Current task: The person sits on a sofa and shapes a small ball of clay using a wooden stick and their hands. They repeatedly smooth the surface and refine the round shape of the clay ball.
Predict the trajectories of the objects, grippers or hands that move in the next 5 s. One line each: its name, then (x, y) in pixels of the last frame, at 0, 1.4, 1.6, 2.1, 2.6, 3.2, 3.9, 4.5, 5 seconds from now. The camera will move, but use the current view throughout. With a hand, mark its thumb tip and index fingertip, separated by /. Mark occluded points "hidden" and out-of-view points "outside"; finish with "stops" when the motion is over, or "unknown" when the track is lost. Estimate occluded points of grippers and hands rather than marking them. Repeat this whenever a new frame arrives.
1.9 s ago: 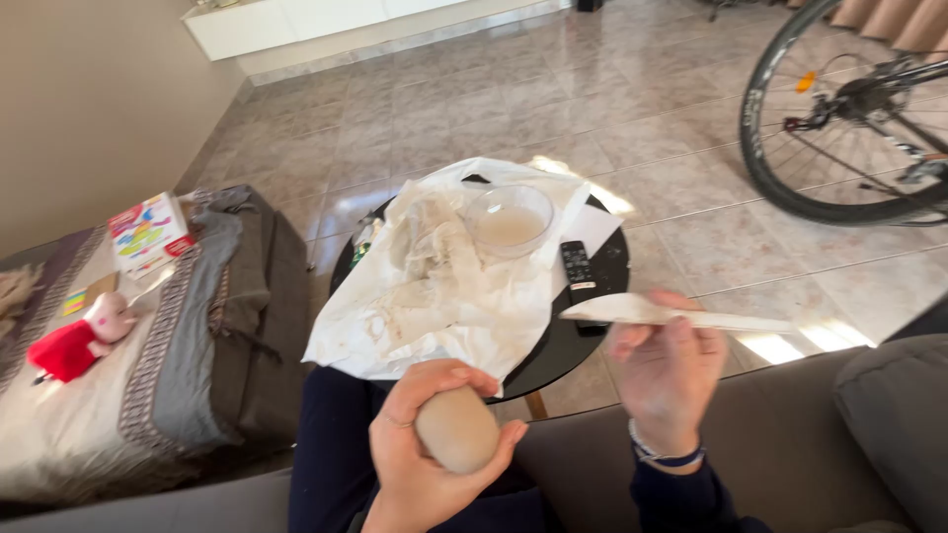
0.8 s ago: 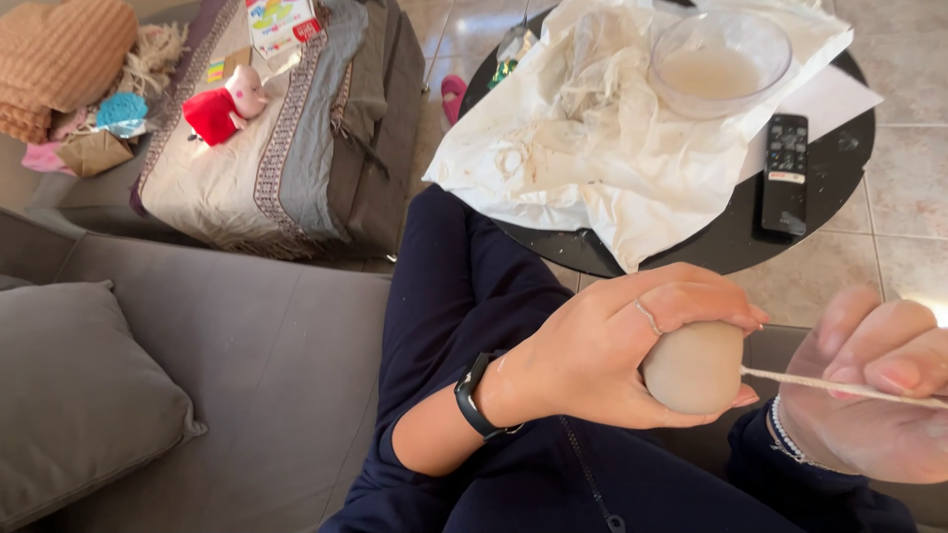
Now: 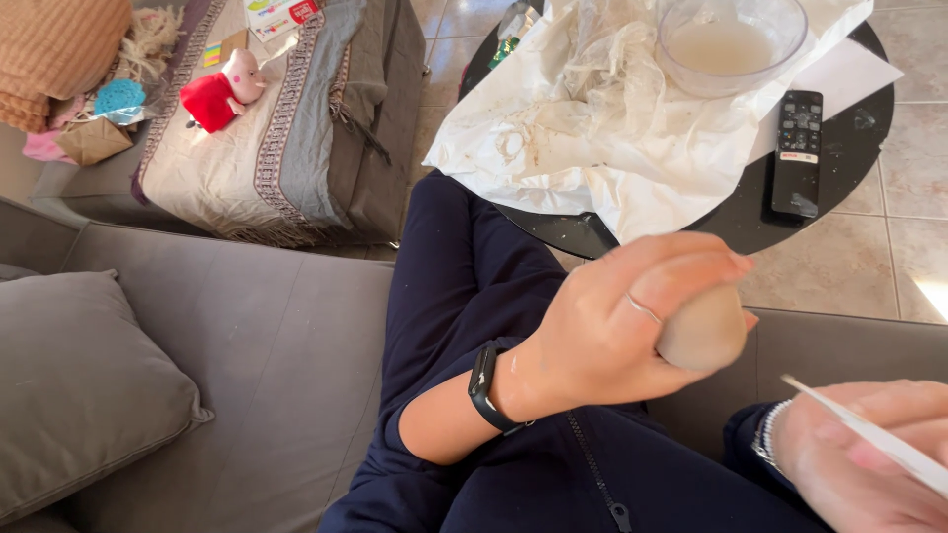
gray-beige clay ball: (701, 326) (722, 322) (718, 321) (709, 320) (700, 324) (713, 358) (719, 359) (711, 337) (697, 318)
white knife-shaped sculpting stick: (881, 441) (849, 409) (844, 408) (834, 406) (827, 408) (866, 441) (860, 408) (851, 392) (844, 390)
left hand: (747, 327)/(727, 269) (723, 288)/(748, 262) (717, 289)/(744, 262) (712, 313)/(733, 257) (733, 320)/(727, 261) (755, 383)/(758, 319) (760, 366)/(759, 311) (743, 331)/(747, 281) (727, 304)/(727, 252)
right hand: outside/(887, 456) outside/(920, 418) outside/(924, 422) outside/(907, 413) outside/(853, 418) outside/(892, 446) outside/(889, 416) outside/(931, 398) outside/(915, 398)

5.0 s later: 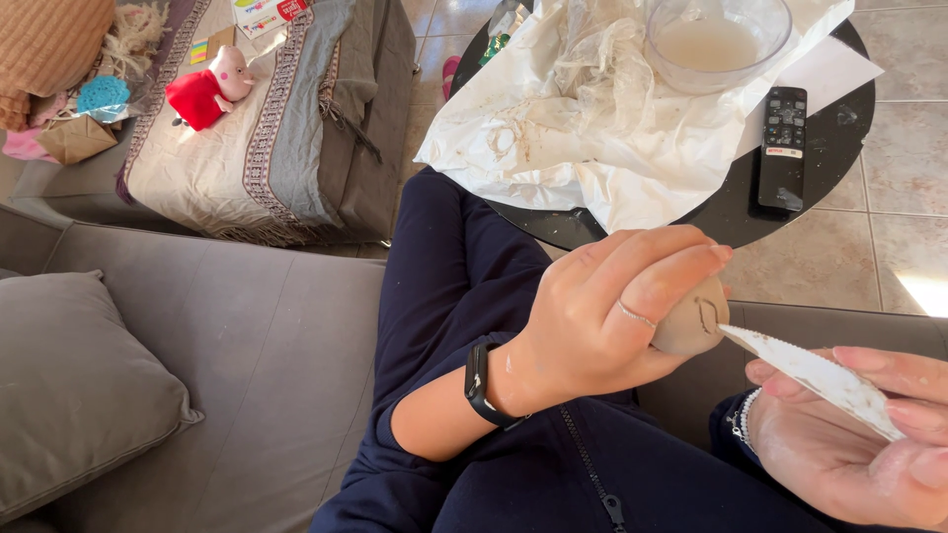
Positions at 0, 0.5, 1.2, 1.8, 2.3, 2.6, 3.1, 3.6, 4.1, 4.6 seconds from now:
gray-beige clay ball: (687, 312) (666, 300) (673, 321) (674, 321) (674, 320) (667, 322) (659, 348) (654, 337) (665, 347) (660, 334)
white knife-shaped sculpting stick: (829, 383) (909, 313) (814, 364) (851, 402) (806, 365) (804, 370) (789, 386) (772, 400) (785, 356) (772, 388)
left hand: (716, 298)/(717, 246) (721, 330)/(700, 253) (714, 379)/(707, 269) (716, 378)/(708, 282) (706, 372)/(703, 261) (704, 375)/(695, 265) (702, 395)/(698, 280) (692, 387)/(691, 271) (701, 399)/(705, 259) (686, 381)/(695, 234)
right hand: outside/(898, 391) outside (760, 352)/(711, 277) (783, 384)/(716, 330) (743, 352)/(698, 295) (741, 375)/(695, 329) (726, 373)/(684, 324) (711, 378)/(675, 350) (713, 322)/(689, 293) (701, 355)/(671, 326)

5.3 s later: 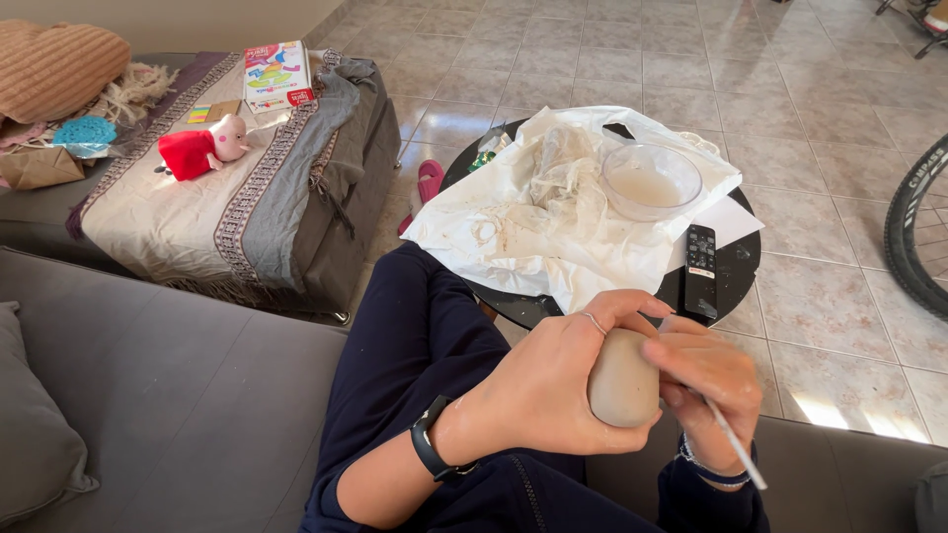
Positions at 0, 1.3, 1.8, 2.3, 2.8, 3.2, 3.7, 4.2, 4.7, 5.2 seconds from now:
gray-beige clay ball: (624, 379) (613, 372) (621, 380) (621, 381) (611, 364) (616, 374) (609, 370) (623, 372) stops
white knife-shaped sculpting stick: (709, 403) (700, 415) (703, 398) (706, 415) (744, 415) (713, 406) (735, 404) (715, 397) (725, 404) (706, 408)
left hand: (648, 424)/(653, 304) (645, 420)/(643, 306) (641, 422)/(656, 302) (642, 427)/(657, 304) (640, 410)/(645, 284) (643, 417)/(653, 293) (636, 414)/(644, 286) (638, 404)/(657, 277) (637, 402)/(655, 273) (639, 396)/(657, 276)
right hand: (660, 392)/(655, 344) (648, 408)/(637, 372) (665, 402)/(655, 349) (652, 397)/(634, 369) (679, 410)/(665, 375) (655, 396)/(638, 350) (679, 396)/(667, 354) (666, 393)/(649, 314) (670, 397)/(656, 326) (656, 402)/(630, 341)

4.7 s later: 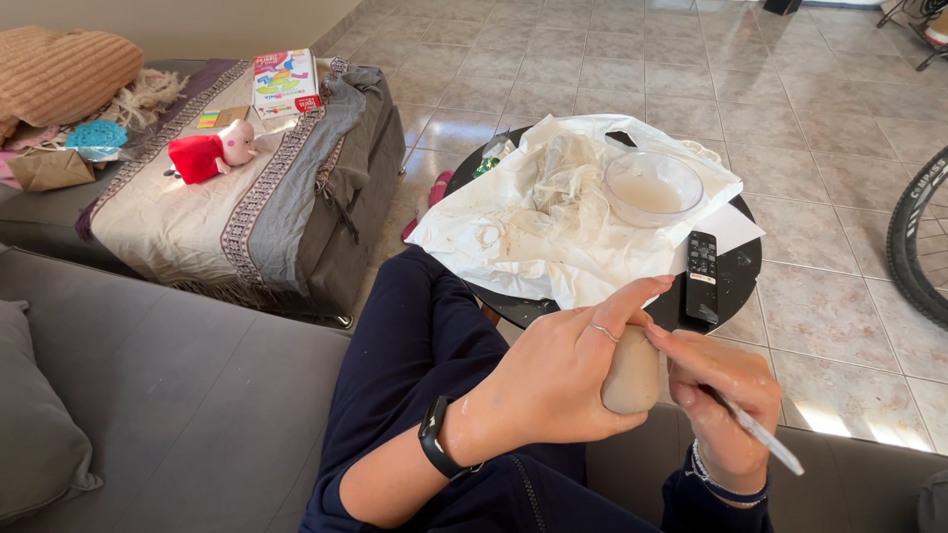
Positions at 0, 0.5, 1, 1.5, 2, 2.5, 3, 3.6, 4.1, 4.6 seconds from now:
gray-beige clay ball: (631, 370) (630, 373) (625, 367) (618, 365) (606, 352) (624, 369) (613, 360) (625, 369) (599, 353) (609, 362)
white knife-shaped sculpting stick: (730, 406) (711, 409) (707, 423) (712, 404) (759, 422) (716, 394) (708, 414) (717, 391) (692, 424) (721, 419)
left hand: (642, 402)/(663, 274) (644, 396)/(665, 277) (641, 395)/(653, 275) (639, 399)/(649, 270) (632, 390)/(628, 258) (644, 408)/(649, 267) (639, 404)/(642, 262) (640, 408)/(660, 288) (632, 394)/(627, 264) (630, 401)/(642, 276)
right hand: (675, 398)/(661, 327) (661, 403)/(636, 342) (654, 421)/(621, 391) (665, 402)/(641, 357) (681, 416)/(654, 387) (659, 383)/(647, 319) (652, 405)/(637, 375) (659, 384)/(652, 325) (635, 407)/(613, 388) (653, 401)/(655, 353)

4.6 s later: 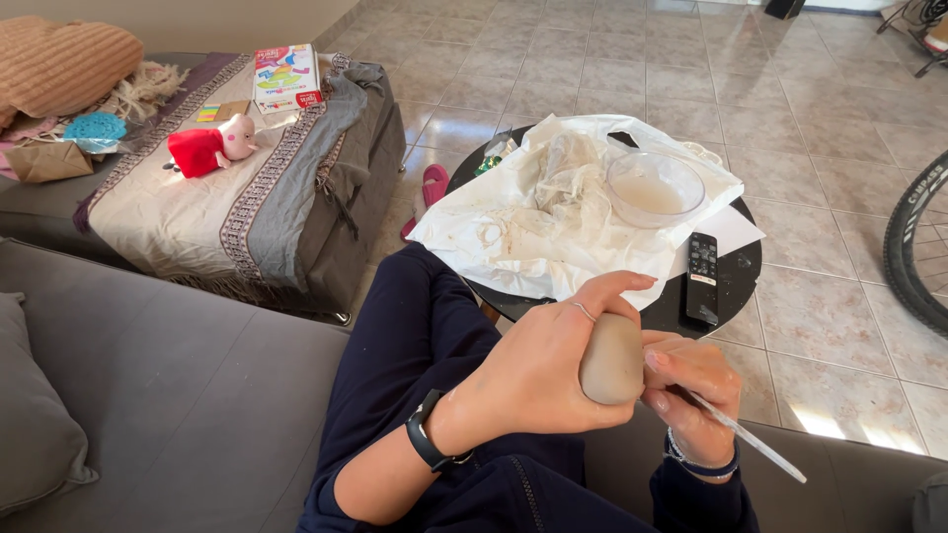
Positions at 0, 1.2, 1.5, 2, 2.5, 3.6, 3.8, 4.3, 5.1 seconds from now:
gray-beige clay ball: (610, 360) (612, 362) (621, 364) (618, 360) (594, 303) (562, 276) (556, 268) (552, 266) (603, 296)
white knife-shaped sculpting stick: (721, 417) (707, 427) (737, 400) (729, 433) hidden hidden hidden hidden hidden
left hand: (631, 399)/(643, 275) (635, 404)/(643, 273) (633, 404)/(655, 279) (647, 400)/(649, 273) (605, 296)/(608, 264) (576, 262)/(560, 236) (572, 256)/(554, 229) (592, 283)/(553, 227) (644, 339)/(592, 216)
right hand: (653, 399)/(655, 351) (655, 413)/(629, 391) (676, 394)/(665, 367) (674, 415)/(643, 409) (623, 270)/(610, 213) (635, 191)/(638, 170) (626, 191)/(637, 169) (629, 211)/(633, 195) (705, 261)/(658, 226)

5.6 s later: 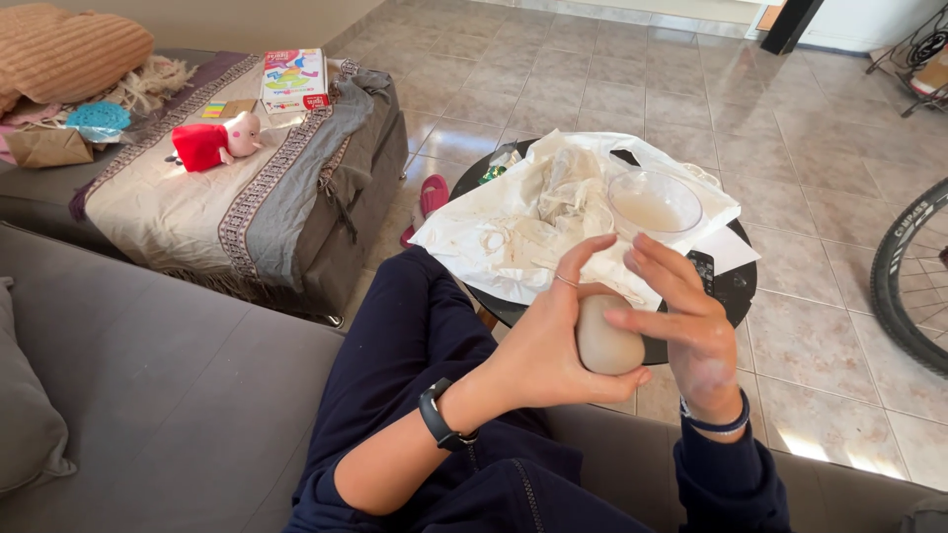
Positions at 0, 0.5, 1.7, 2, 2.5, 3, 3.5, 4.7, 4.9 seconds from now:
gray-beige clay ball: (609, 335) (627, 356) (611, 332) (599, 321) (610, 329) (607, 333) (609, 341) (639, 357) (639, 362)
left hand: (642, 383)/(603, 234) (651, 400)/(615, 245) (630, 368)/(580, 227) (621, 357)/(558, 216) (631, 365)/(577, 224) (629, 358)/(588, 234) (632, 387)/(639, 304) (658, 360)/(657, 317) (654, 368)/(671, 323)
right hand: (708, 357)/(614, 316) (698, 361)/(609, 308) (609, 348)/(611, 294) (599, 345)/(601, 319) (651, 375)/(630, 310) (612, 404)/(592, 327) (641, 414)/(612, 355) (650, 408)/(683, 307) (651, 360)/(656, 295)

